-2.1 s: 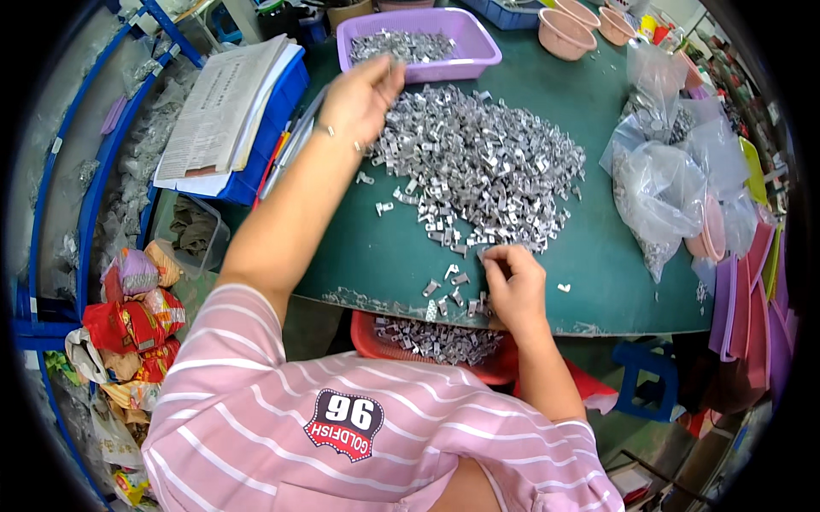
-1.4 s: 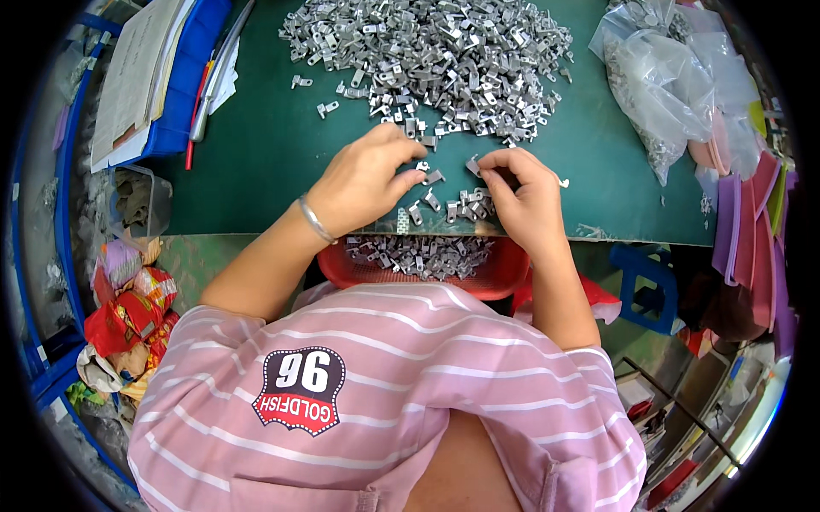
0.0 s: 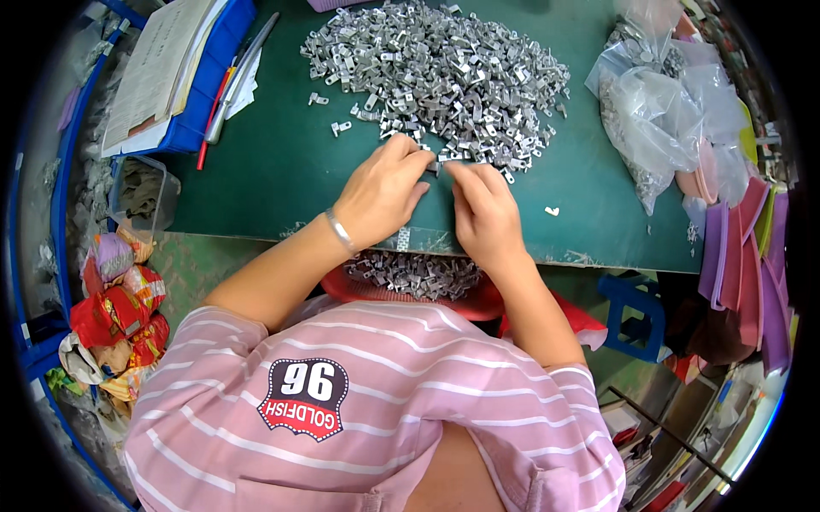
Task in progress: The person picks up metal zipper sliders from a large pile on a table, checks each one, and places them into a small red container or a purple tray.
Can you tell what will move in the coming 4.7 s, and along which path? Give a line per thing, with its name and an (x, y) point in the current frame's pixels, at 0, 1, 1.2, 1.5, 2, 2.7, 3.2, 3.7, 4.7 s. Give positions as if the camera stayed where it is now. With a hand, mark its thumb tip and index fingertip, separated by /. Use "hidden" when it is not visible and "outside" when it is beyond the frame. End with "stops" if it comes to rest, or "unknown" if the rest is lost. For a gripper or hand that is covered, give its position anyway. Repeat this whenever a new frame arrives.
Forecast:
silver metal slider: hidden hidden hidden (409, 177) (414, 206) (414, 212) (414, 212) hidden hidden
silver metal slider: hidden hidden hidden hidden hidden (449, 171) (466, 194) hidden hidden
left hand: (423, 194)/(430, 173) (409, 193)/(416, 179) (404, 165)/(407, 147) (397, 180)/(402, 154) (398, 197)/(406, 189) (404, 163)/(408, 147) (406, 174)/(410, 170) (386, 156)/(390, 149) (340, 14)/(342, 24)
right hand: (454, 194)/(448, 172) (452, 220)/(451, 211) (432, 163)/(430, 146) (449, 174)/(445, 168) (421, 158)/(431, 152) (461, 178)/(461, 172) (480, 191)/(474, 182) (428, 248)/(423, 199) (406, 193)/(398, 173)

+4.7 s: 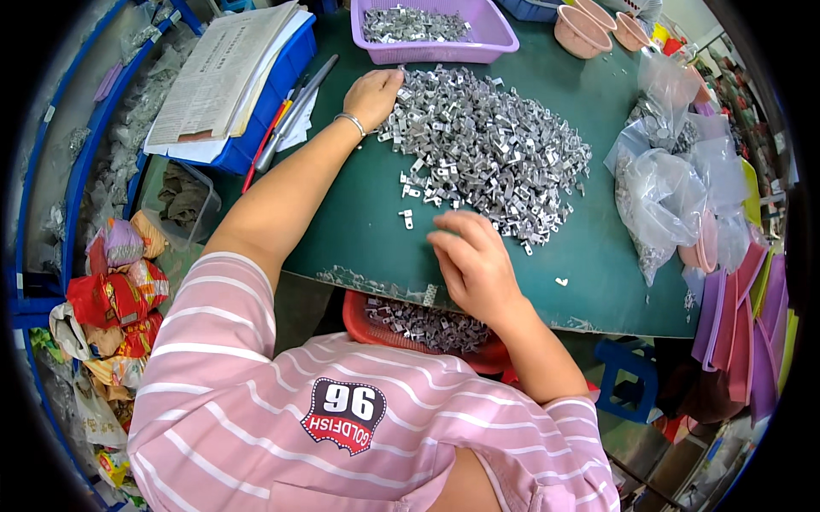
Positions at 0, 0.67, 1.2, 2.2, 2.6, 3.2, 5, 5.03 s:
silver metal slider: hidden hidden hidden (494, 299) (481, 312) hidden hidden hidden
left hand: (393, 68)/(392, 76) (432, 188)/(434, 162) (461, 281)/(470, 269) (465, 283)/(475, 284) (460, 290)/(468, 290) (464, 283)/(473, 277) (408, 27)/(415, 29) (409, 22)/(414, 25)
right hand: (437, 253)/(434, 235) (469, 295)/(459, 284) (494, 298)/(504, 292) (501, 303)/(493, 302) (490, 318)/(490, 314) (510, 280)/(514, 276) (506, 287)/(503, 281) (505, 288)/(502, 282)

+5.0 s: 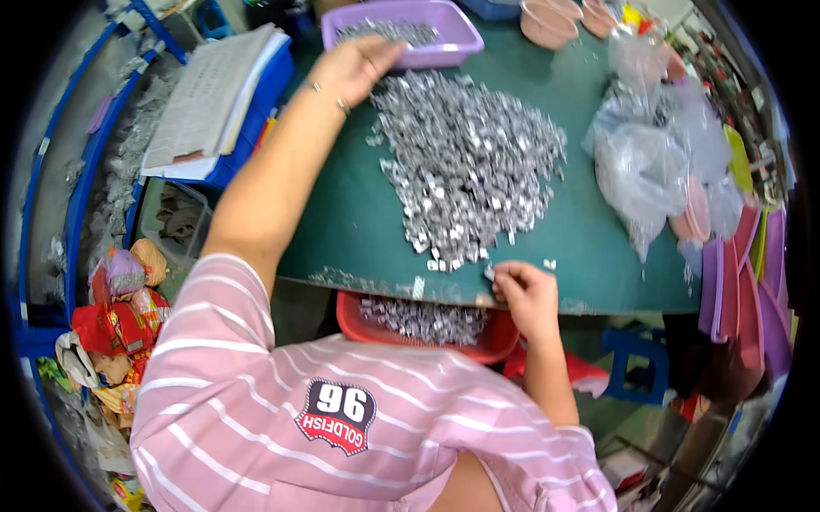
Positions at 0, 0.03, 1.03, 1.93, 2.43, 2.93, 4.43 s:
silver metal slider: (489, 273) (489, 273) (488, 262) (574, 225) hidden hidden hidden
left hand: (376, 40)/(383, 41) (377, 34)/(382, 37) (440, 283)/(438, 271) (425, 274)/(430, 265) (424, 273)/(431, 249) (430, 279)/(435, 240) (456, 297)/(467, 282)
right hand: (496, 277)/(493, 272) (496, 278)/(492, 273) (499, 258)/(492, 254) (581, 235)/(583, 230) (484, 253)/(471, 234) (506, 260)/(512, 245) (493, 269)/(496, 258)

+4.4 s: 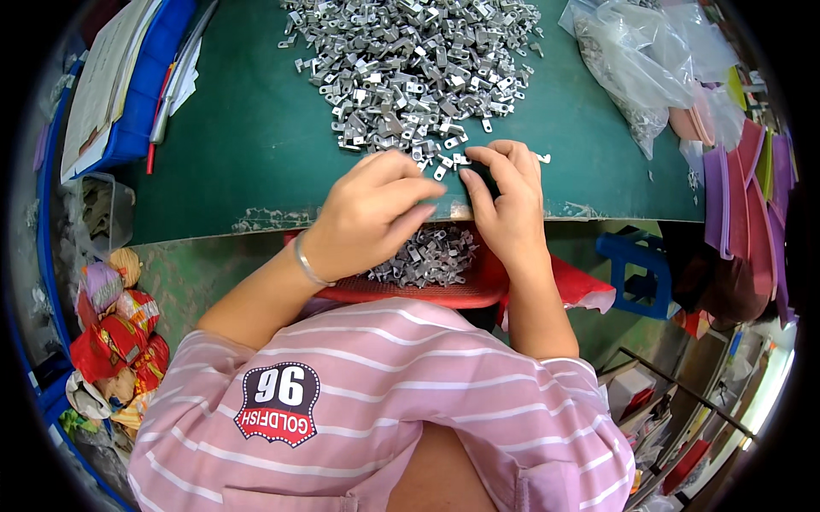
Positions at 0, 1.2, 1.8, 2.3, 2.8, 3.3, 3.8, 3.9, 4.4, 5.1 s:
silver metal slider: hidden (459, 144) (454, 206) stops
silver metal slider: hidden hidden hidden (482, 164) (460, 186) (460, 212) stops
silver metal slider: hidden hidden hidden hidden hidden (471, 162) (464, 201) (462, 201) (465, 194) hidden
left hand: (427, 215)/(437, 192) (414, 197)/(422, 188) (418, 200)/(429, 196) (417, 203)/(430, 198) (416, 204)/(426, 199) (416, 205)/(426, 200) (424, 211)/(429, 207) (424, 210)/(427, 207) (423, 210)/(428, 206) (413, 211)/(420, 206)
right hand: (471, 173)/(473, 158) (472, 144)/(476, 139) (471, 201)/(470, 193) (484, 164)/(486, 152) (480, 171)/(478, 156) (477, 154)/(474, 145) (475, 174)/(469, 165) (476, 196)/(470, 186) (475, 197)/(480, 190) (522, 145)/(520, 129)

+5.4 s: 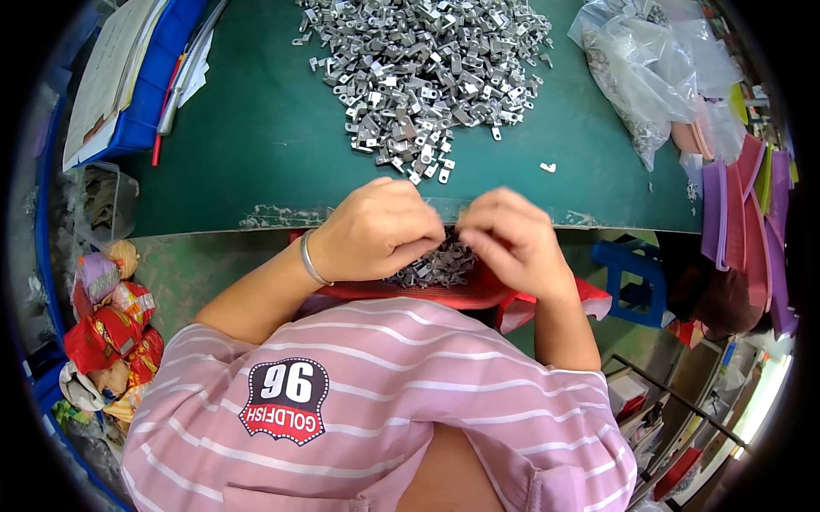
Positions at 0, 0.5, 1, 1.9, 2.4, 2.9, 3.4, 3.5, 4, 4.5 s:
silver metal slider: hidden hidden (403, 207) (401, 190) (414, 209) (420, 205) hidden hidden hidden hidden
silver metal slider: hidden hidden (451, 175) (449, 177) (442, 192) (440, 201) hidden hidden hidden hidden
silver metal slider: hidden hidden hidden hidden (460, 156) (461, 177) hidden hidden hidden hidden
left hand: (425, 241)/(432, 237) (410, 198)/(407, 190) (392, 208)/(406, 186) (388, 201)/(394, 178) (397, 217)/(406, 196) (418, 186)/(424, 169) (415, 227)/(427, 214) (407, 177)/(415, 145) (417, 170)/(422, 154) (429, 184)/(436, 168)
right hand: (467, 234)/(466, 225) (457, 186)/(463, 164) (464, 186)/(471, 181) (448, 197)/(456, 162) (452, 202)/(460, 185) (469, 175)/(469, 166) (448, 235)/(440, 219) (450, 165)/(450, 137) (480, 171)/(492, 145) (459, 191)/(473, 171)

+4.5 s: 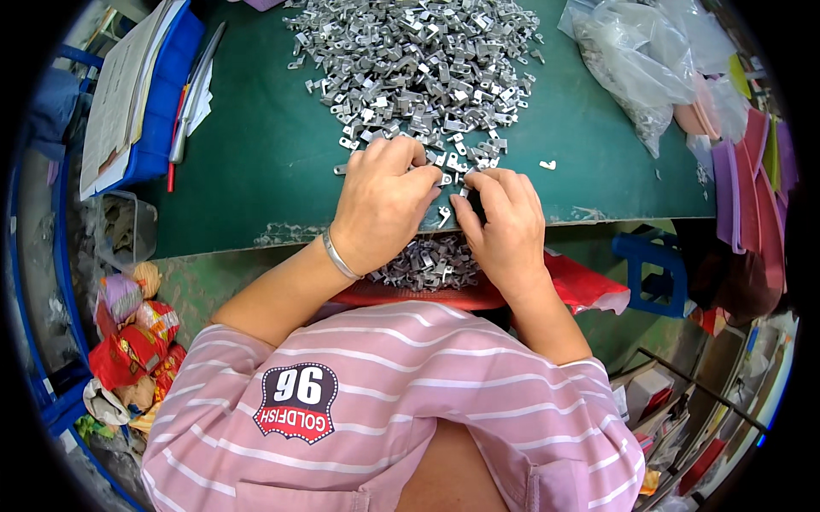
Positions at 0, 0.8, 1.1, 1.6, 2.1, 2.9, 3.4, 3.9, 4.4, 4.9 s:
silver metal slider: hidden hidden hidden (428, 201) (426, 211) (436, 219) hidden hidden hidden hidden
silver metal slider: hidden hidden hidden hidden hidden hidden (450, 160) (457, 202) (459, 203) hidden
left hand: (430, 192)/(435, 176) (426, 215)/(435, 183) (420, 230)/(426, 204) (421, 216)/(421, 198) (421, 213)/(426, 189) (422, 219)/(429, 205) (428, 226)/(426, 214) (428, 225)/(425, 216) (427, 239)/(429, 218) (426, 257)/(432, 243)
right hand: (461, 196)/(472, 176) (472, 214)/(467, 192) (470, 222)/(450, 203) (463, 199)/(463, 180) (472, 205)/(468, 186) (476, 198)/(479, 175) (459, 173)/(457, 153) (473, 187)/(470, 177) (470, 209)/(472, 205) (487, 178)/(490, 160)

